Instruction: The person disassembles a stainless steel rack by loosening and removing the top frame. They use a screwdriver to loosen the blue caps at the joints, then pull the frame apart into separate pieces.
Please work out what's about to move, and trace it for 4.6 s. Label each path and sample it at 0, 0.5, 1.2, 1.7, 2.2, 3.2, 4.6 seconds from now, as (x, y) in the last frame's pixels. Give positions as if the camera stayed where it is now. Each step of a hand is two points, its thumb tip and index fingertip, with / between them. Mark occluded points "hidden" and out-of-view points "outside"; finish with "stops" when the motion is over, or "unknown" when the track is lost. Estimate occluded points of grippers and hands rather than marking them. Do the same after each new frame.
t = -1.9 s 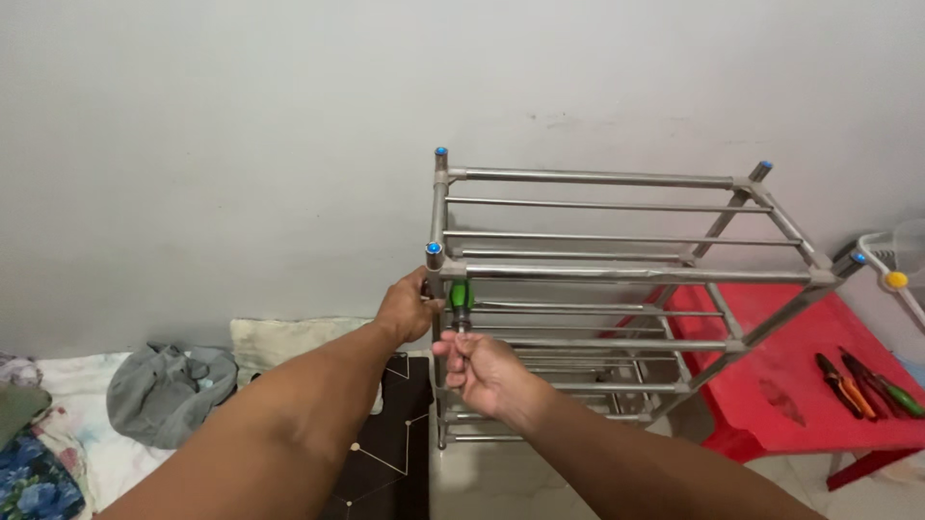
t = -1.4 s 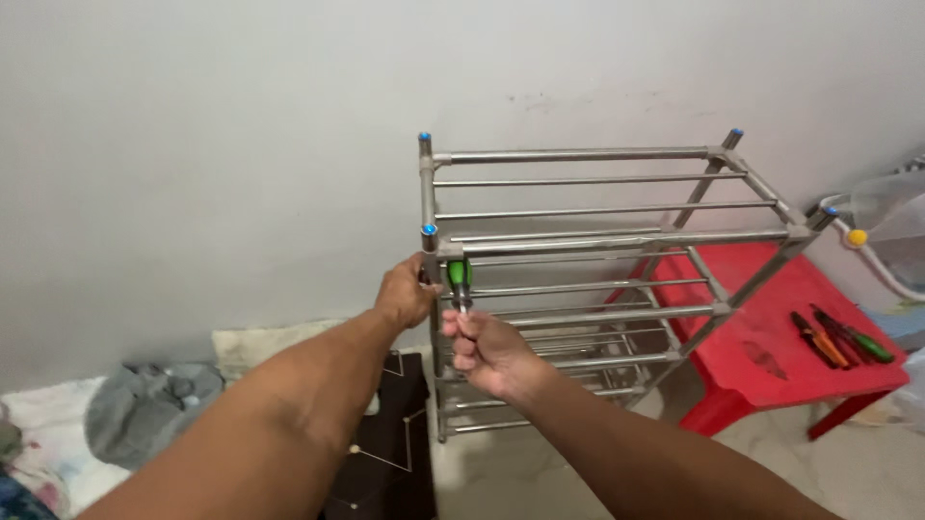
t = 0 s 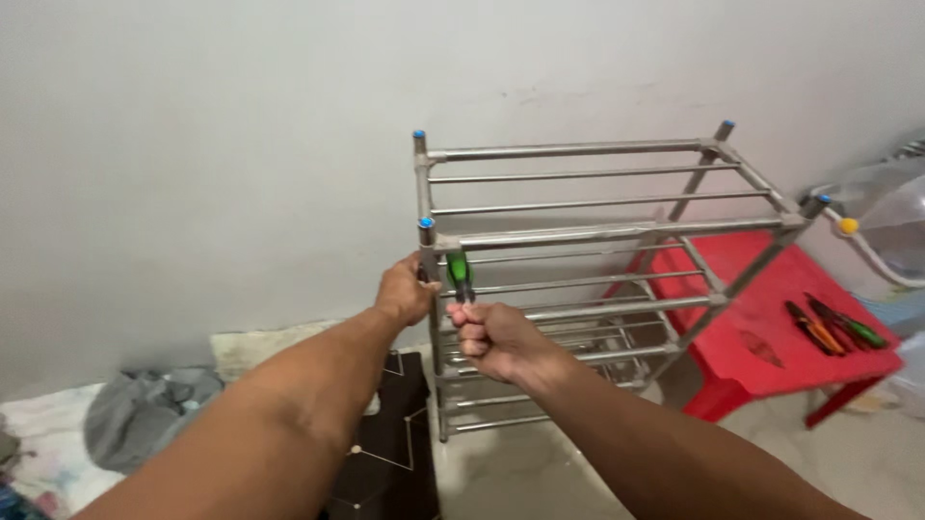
green-handled screwdriver: (462, 286) (553, 285) (729, 272) (718, 269) (755, 290) (712, 207) (707, 185)
steel rack frame with blue caps: (594, 189) (594, 189) (594, 189) (600, 196) (598, 190) (598, 197) (621, 201)
left hand: (441, 284)/(435, 263) (459, 302)/(430, 296) (689, 242)/(678, 264) (697, 239)/(705, 219) (723, 227)/(713, 215) (734, 185)/(685, 177) (743, 197)/(698, 186)
right hand: (465, 303)/(457, 307) (556, 307)/(545, 311) (736, 288)/(725, 291) (719, 288)/(709, 290) (770, 305)/(758, 308) (723, 212)/(718, 220) (730, 186)/(716, 186)

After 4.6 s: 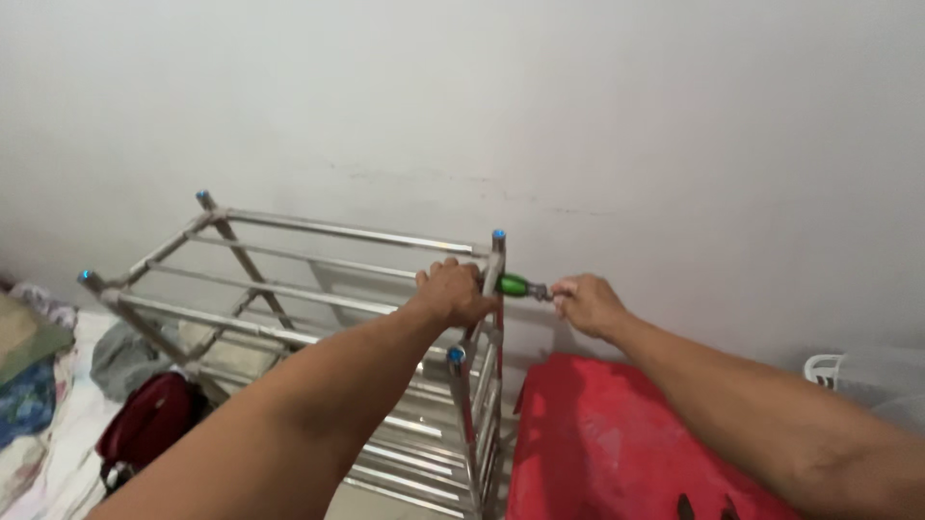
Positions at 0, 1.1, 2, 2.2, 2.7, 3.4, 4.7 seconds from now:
green-handled screwdriver: (538, 292) (523, 296) (502, 281) (503, 281) (509, 284) (540, 356) (479, 410)
steel rack frame with blue caps: (318, 280) (316, 280) (343, 280) (351, 279) (356, 281) (337, 279) (346, 267)
left hand: (504, 314)/(481, 289) (510, 315)/(485, 290) (521, 292)/(474, 252) (527, 300)/(476, 254) (527, 300)/(474, 243) (487, 296)/(460, 260) (403, 341)/(418, 326)
right hand: (563, 300)/(555, 296) (548, 307)/(541, 298) (508, 319)/(503, 318) (513, 319)/(506, 317) (513, 327)/(510, 323) (551, 379)/(542, 378) (491, 442)/(485, 435)

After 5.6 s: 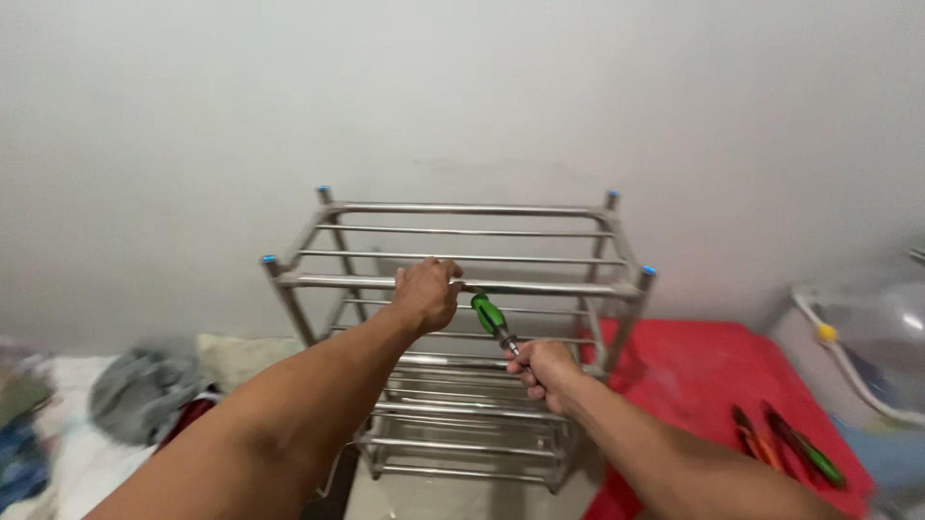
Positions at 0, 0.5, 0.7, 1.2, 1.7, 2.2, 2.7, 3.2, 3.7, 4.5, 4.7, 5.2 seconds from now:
green-handled screwdriver: (504, 337) (403, 333) (380, 331) (358, 287) (347, 255) (353, 253) (356, 317) (320, 347) (314, 337) (318, 327) (329, 321) (322, 305)
steel rack frame with blue caps: (465, 246) (496, 269) (496, 269) (510, 264) (505, 275) (509, 272) (517, 268) (514, 264) (515, 266) (510, 258) (515, 261) (522, 258)
left hand: (456, 286)/(457, 271) (287, 279)/(294, 276) (263, 262)/(263, 264) (317, 254)/(314, 243) (310, 261)/(319, 228) (313, 258)/(321, 227) (318, 269)/(322, 280) (331, 268)/(331, 275) (332, 267)/(329, 274) (334, 262)/(330, 269) (333, 262)/(332, 268) (339, 243)/(338, 252)
right hand: (521, 356)/(511, 354) (414, 353)/(409, 351) (385, 346)/(380, 342) (353, 305)/(350, 305) (351, 273)/(343, 270) (352, 271)/(350, 268) (350, 342)/(347, 338) (311, 364)/(308, 362) (307, 347)/(303, 350) (313, 340)/(313, 340) (319, 337)/(315, 336) (319, 326)/(314, 323)

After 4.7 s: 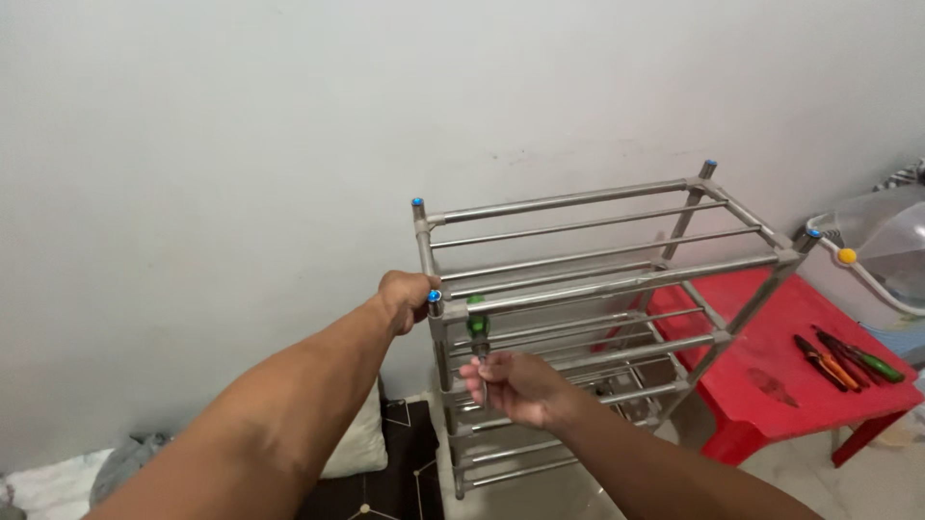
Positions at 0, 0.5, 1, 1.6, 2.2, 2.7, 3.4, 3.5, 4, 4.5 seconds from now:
green-handled screwdriver: (480, 344) (476, 328) (549, 324) (672, 263) (675, 258) (674, 276) (685, 213) (683, 213) (682, 211) (672, 207)
steel rack frame with blue caps: (591, 241) (601, 236) (593, 228) (582, 231) (580, 228) (586, 223) (594, 230) (594, 230) (610, 227) (614, 210)
left hand: (437, 279)/(436, 285) (447, 255)/(447, 266) (441, 241)/(445, 250) (434, 232)/(440, 247) (434, 238)/(439, 251) (429, 232)/(436, 247) (417, 246)/(429, 262) (419, 247)/(430, 263) (423, 245)/(436, 261) (435, 226)/(449, 242)
right hand: (476, 364)/(468, 364) (481, 352)/(473, 350) (547, 339)/(546, 341) (649, 261)/(646, 267) (651, 263)/(651, 267) (678, 298)/(669, 298) (686, 236)/(675, 233) (687, 233)/(672, 231) (690, 236)/(684, 230) (683, 228)/(670, 227)

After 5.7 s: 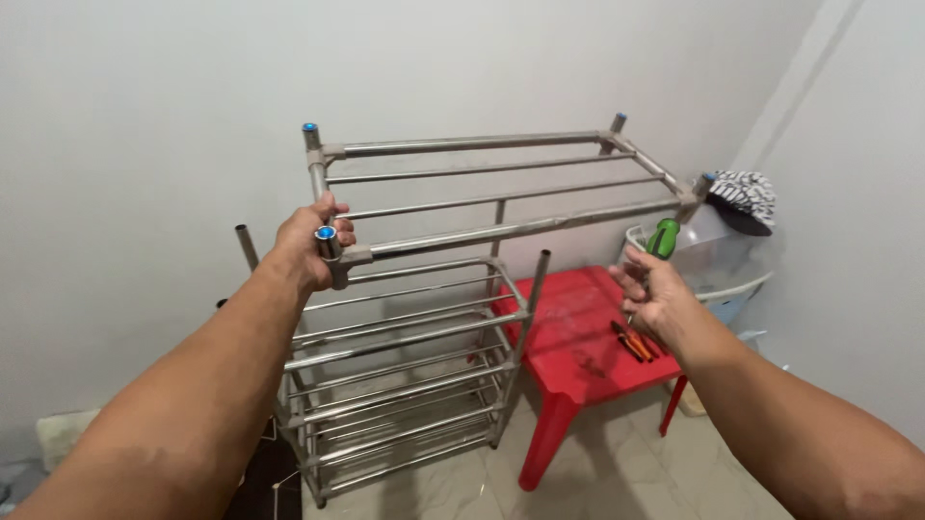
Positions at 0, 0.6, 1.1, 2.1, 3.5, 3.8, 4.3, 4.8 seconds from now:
green-handled screwdriver: (652, 260) (762, 248) (738, 226) (702, 168) (680, 183) stops
steel rack frame with blue caps: (494, 188) (663, 199) (664, 186) (665, 164) (659, 168) (665, 175) (664, 175) (658, 178)
left hand: (327, 194)/(341, 209) (508, 203)/(519, 219) (533, 191)/(542, 206) (602, 203)/(600, 212) (630, 243)/(630, 239) (631, 222)/(639, 231) (629, 230)/(636, 240) (612, 238)/(613, 247)
right hand: (629, 251)/(630, 265) (752, 233)/(750, 236) (732, 207)/(734, 216) (689, 173)/(693, 177) (668, 189)/(669, 191) (668, 190)/(669, 193) (671, 188)/(674, 192) (673, 188)/(677, 192)

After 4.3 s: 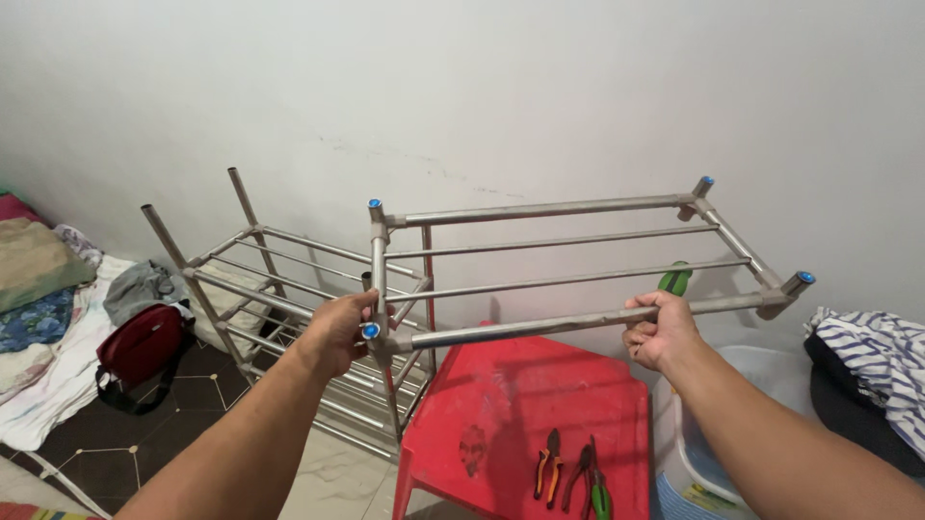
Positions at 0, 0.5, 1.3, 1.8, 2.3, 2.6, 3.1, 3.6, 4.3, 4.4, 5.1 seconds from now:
green-handled screwdriver: (666, 295) (662, 292) (578, 302) (564, 312) (571, 319) (573, 319) (572, 319) (577, 319) (584, 317) stops
steel rack frame with blue caps: (564, 261) (558, 264) (468, 278) (457, 289) (457, 294) (456, 292) (455, 291) (462, 287) (465, 292) stops
left hand: (375, 291)/(391, 309) (373, 293)/(383, 307) (515, 305)/(491, 260) (498, 266)/(468, 228) (479, 282)/(446, 222) (464, 278)/(447, 213) (468, 280)/(447, 210) (478, 277)/(454, 211) (440, 225)/(426, 229) stops
right hand: (641, 296)/(638, 304) (636, 296)/(635, 304) (552, 310)/(550, 319) (541, 322)/(541, 333) (550, 328)/(551, 338) (553, 327)/(553, 338) (553, 327)/(552, 339) (556, 325)/(554, 338) (564, 327)/(564, 338) stops

